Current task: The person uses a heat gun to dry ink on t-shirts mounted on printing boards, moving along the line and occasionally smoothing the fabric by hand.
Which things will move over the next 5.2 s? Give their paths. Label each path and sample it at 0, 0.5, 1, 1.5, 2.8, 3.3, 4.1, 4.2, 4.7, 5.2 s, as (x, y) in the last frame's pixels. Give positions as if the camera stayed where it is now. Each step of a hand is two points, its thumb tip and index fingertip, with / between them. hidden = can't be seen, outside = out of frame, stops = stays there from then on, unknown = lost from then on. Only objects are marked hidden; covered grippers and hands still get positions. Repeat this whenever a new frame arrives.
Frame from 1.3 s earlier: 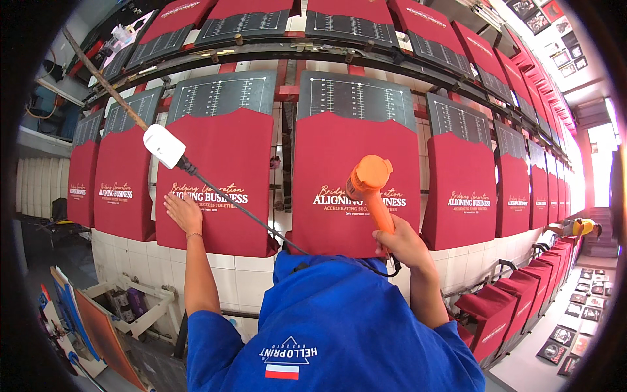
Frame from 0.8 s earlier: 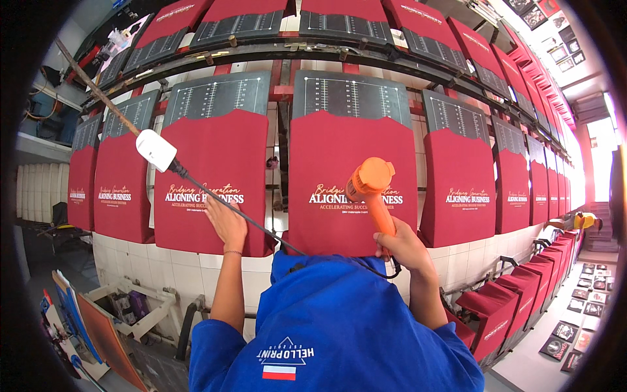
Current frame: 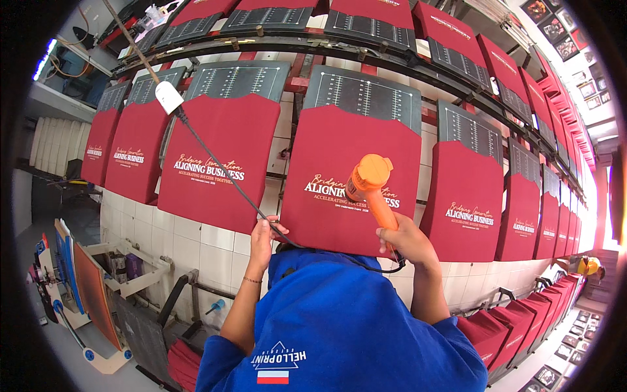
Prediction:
orange heat gun: (370, 182) (383, 179) (385, 181) (381, 178) (392, 186) (399, 188) (411, 190) (409, 192) (416, 193) (425, 195)
black power cord with white socket: (214, 162) (175, 216) (213, 316) (146, 225) (173, 171) stops
left hand: (260, 219)/(276, 217) (196, 244)/(202, 245) (104, 341)/(104, 343) (166, 255)/(167, 260) (207, 206)/(200, 221) stops
right hand: (377, 231)/(376, 225) (390, 226)/(388, 222) (398, 229)/(397, 225) (391, 225)/(391, 224) (397, 233)/(396, 228) (404, 235)/(403, 231) (411, 237)/(410, 232) (413, 237)/(411, 233) (417, 237)/(417, 234) (422, 240)/(422, 238)

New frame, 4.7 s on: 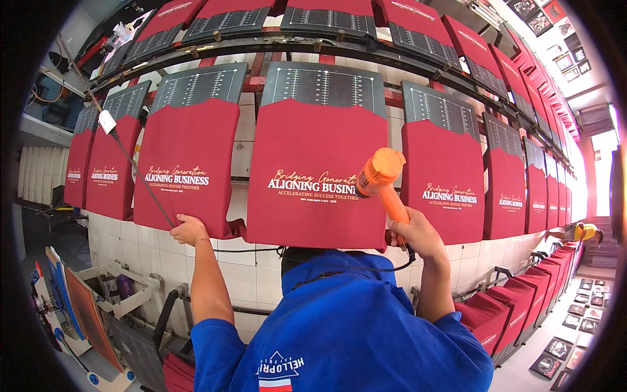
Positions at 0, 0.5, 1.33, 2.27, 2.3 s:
orange heat gun: (382, 176) (393, 178) (379, 174) (354, 196) (353, 196)
right hand: (388, 223)/(389, 220) (395, 226)/(395, 224) (379, 222)/(379, 219) (351, 245)/(353, 241) (350, 245)/(352, 240)

